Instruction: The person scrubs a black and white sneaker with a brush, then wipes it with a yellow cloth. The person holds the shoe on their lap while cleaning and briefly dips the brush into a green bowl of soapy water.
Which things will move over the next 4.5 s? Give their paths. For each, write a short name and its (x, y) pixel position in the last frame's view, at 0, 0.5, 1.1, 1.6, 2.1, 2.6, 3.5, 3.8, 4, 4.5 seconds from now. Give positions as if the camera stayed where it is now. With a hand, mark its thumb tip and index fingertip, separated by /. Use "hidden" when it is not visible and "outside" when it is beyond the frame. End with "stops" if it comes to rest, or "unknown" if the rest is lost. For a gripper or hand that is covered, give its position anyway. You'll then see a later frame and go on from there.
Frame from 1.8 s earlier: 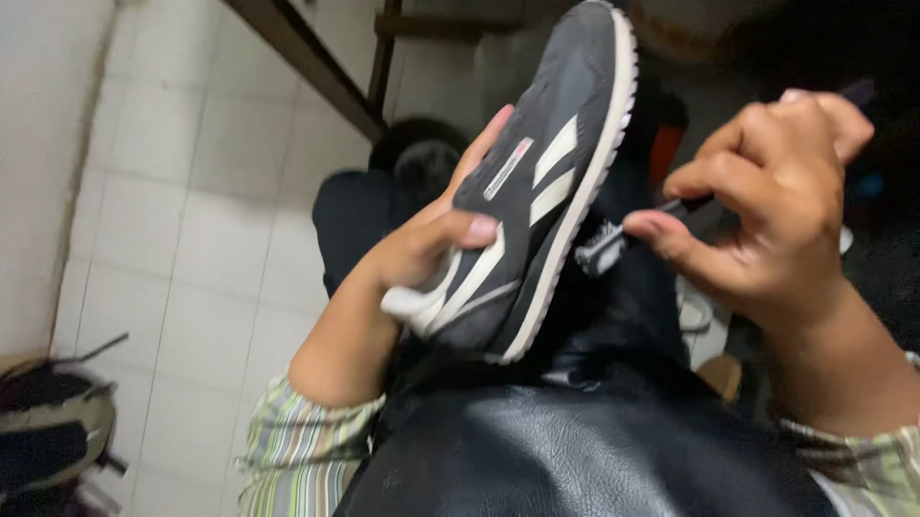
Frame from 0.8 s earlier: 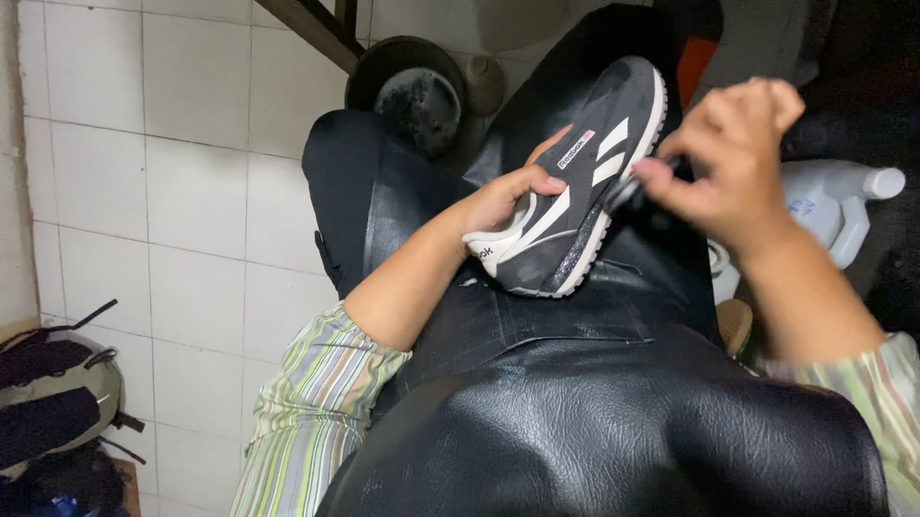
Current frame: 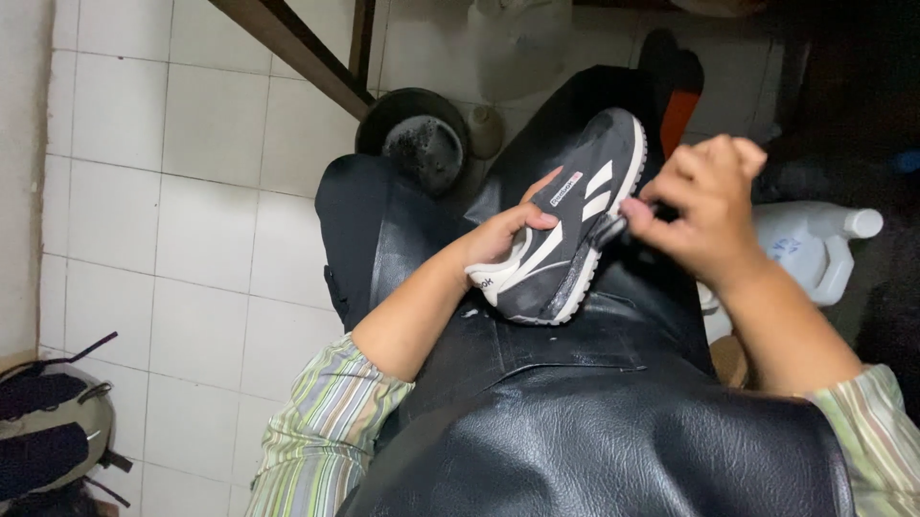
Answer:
black toothbrush: (676, 191) (672, 203) (689, 189) (656, 224) (614, 254) (656, 227) (678, 199) (676, 205) (689, 189) (624, 246)
right hand: (625, 202)/(653, 204) (616, 210)/(644, 220) (628, 199)/(653, 200) (595, 231)/(619, 239) (558, 280)/(575, 282) (609, 233)/(629, 243) (622, 201)/(650, 223) (623, 199)/(652, 220) (632, 183)/(661, 207) (572, 256)/(598, 276)

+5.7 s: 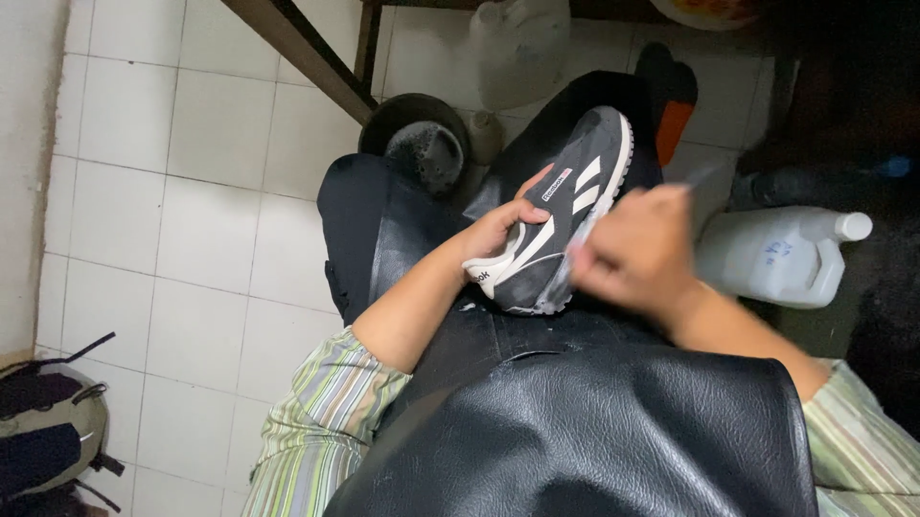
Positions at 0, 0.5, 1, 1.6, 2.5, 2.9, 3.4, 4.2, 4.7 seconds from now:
black and white sneaker: (555, 218) (556, 219) (555, 220) (553, 218) (535, 241) stops
black toothbrush: (630, 233) (691, 171) (614, 233) (613, 235) (642, 208) (670, 173) (680, 169) (693, 138) (649, 194)
left hand: (540, 218)/(550, 173) (540, 216)/(551, 172) (541, 216)/(547, 172) (540, 215)/(548, 168) (529, 224)/(555, 227) (540, 218)/(551, 241) (535, 226)/(559, 189) stops
right hand: (575, 237)/(603, 261) (635, 165)/(661, 185) (565, 250)/(597, 268) (564, 251)/(594, 269) (582, 215)/(609, 238) (616, 172)/(645, 194) (624, 169)/(654, 193) (639, 137)/(668, 158) (591, 198)/(614, 224)

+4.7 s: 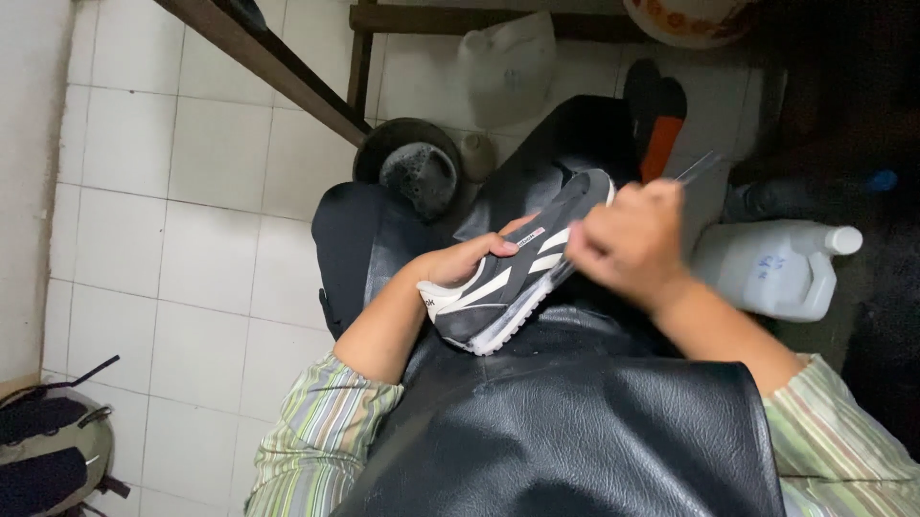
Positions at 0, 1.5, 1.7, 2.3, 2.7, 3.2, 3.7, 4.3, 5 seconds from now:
black toothbrush: (632, 220) (678, 142) (662, 159) (655, 155) (672, 147) (672, 172) (658, 196) (643, 215) (645, 213)
right hand: (576, 223)/(600, 249) (632, 142)/(651, 152) (614, 161)/(639, 176) (617, 159)/(635, 170) (627, 152)/(643, 161) (616, 175)/(646, 199) (595, 201)/(624, 220) (597, 204)/(626, 229) (582, 219)/(612, 245)

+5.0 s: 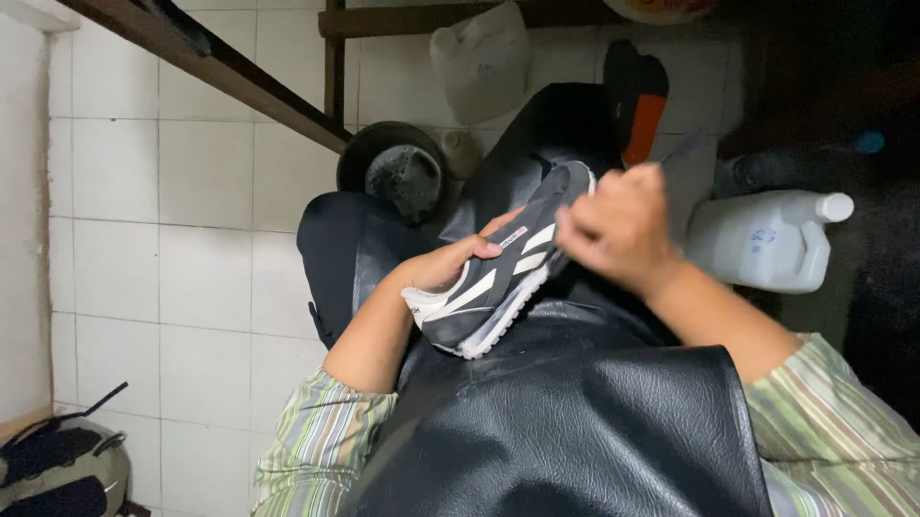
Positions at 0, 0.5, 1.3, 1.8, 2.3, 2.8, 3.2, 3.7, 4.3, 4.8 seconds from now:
black and white sneaker: (503, 263) (503, 263) (501, 264) (506, 263) (504, 261) (505, 261) (499, 253) (504, 235) (504, 242) (508, 247)
black toothbrush: (621, 201) (661, 141) (606, 212) (634, 168) (643, 141) (639, 133) (647, 146) (583, 184) (567, 210) (545, 275)
left hand: (495, 247)/(524, 205) (491, 248)/(522, 206) (494, 246)/(524, 205) (494, 246)/(524, 205) (492, 243)/(522, 203) (494, 235)/(524, 217) (489, 233)/(519, 192) (494, 221)/(498, 171) (498, 219)/(497, 180) (501, 218)/(503, 182)
right hand: (559, 212)/(590, 236) (602, 144)/(632, 162) (546, 223)/(572, 253) (584, 167)/(616, 191) (592, 143)/(621, 164) (597, 129)/(618, 145) (580, 147)/(612, 174) (540, 184)/(579, 210) (537, 200)/(570, 223) (512, 287)/(549, 307)

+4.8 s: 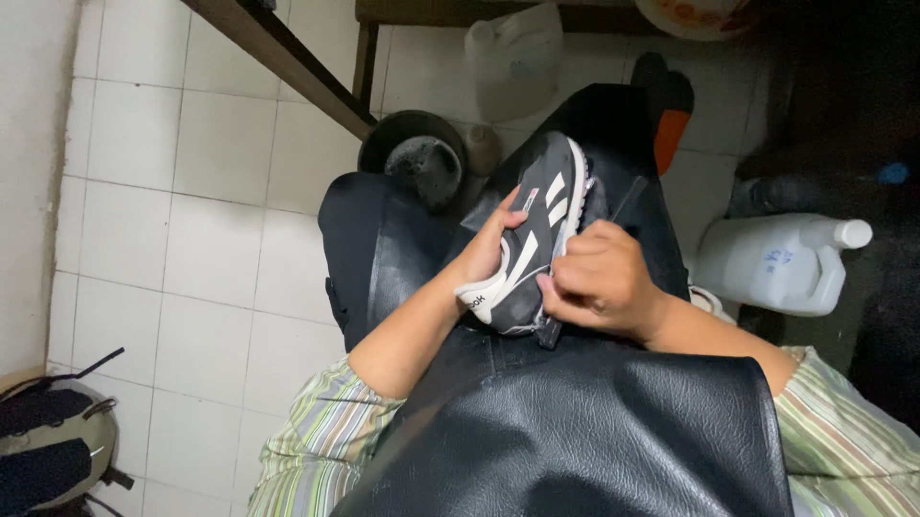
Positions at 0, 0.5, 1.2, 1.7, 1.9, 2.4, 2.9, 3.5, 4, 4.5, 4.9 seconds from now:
black and white sneaker: (532, 240) (534, 239) (503, 211) (523, 188) (533, 186) (575, 191) (582, 149) outside outside outside (539, 150)
black toothbrush: (575, 266) (620, 209) (613, 214) (633, 175) (639, 175) (666, 238) (798, 166) outside outside outside outside
left hand: (530, 209)/(533, 175) (529, 213)/(532, 179) (495, 193)/(518, 177) (481, 149)/(516, 138) (493, 162)/(519, 131) (485, 269)/(533, 154) (527, 228)/(556, 107) outside outside outside (474, 185)/(531, 124)
right hand: (540, 274)/(575, 298) (580, 206)/(607, 231) (591, 206)/(603, 191) (555, 264)/(555, 159) (543, 258)/(565, 146) (645, 186)/(615, 147) (789, 163)/(781, 156) outside outside outside outside

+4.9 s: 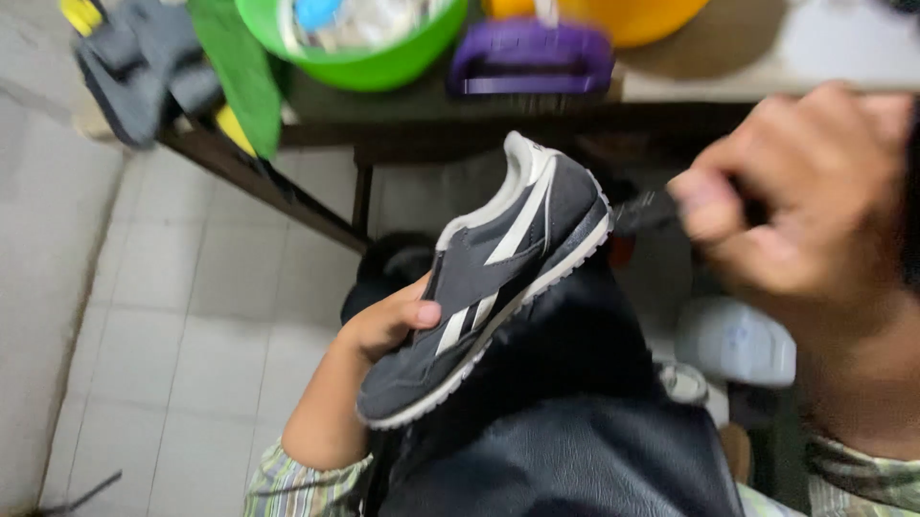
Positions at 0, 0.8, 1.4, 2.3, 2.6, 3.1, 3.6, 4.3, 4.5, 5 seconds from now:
black and white sneaker: (486, 280) (518, 344) (517, 345) (515, 343) (517, 344) (518, 345) (520, 344) (514, 350) stops
black toothbrush: (747, 190) (607, 302) (614, 294) (614, 292) (614, 294) (613, 294) (634, 267) (620, 286) (623, 283) (626, 279)
left hand: (435, 315)/(483, 257) (512, 344)/(515, 318) (509, 346)/(525, 329) (508, 344)/(523, 327) (510, 342)/(524, 324) (505, 342)/(521, 324) (506, 341)/(521, 323) (510, 351)/(517, 318) (501, 357)/(509, 324) (500, 357)/(512, 326)
right hand: (680, 183)/(706, 200) (567, 294)/(586, 314) (566, 296)/(588, 318) (572, 292)/(590, 311) (571, 294)/(592, 314) (578, 288)/(592, 309) (609, 258)/(626, 283) (583, 277)/(604, 300) (586, 275)/(603, 298) (595, 268)/(613, 292)

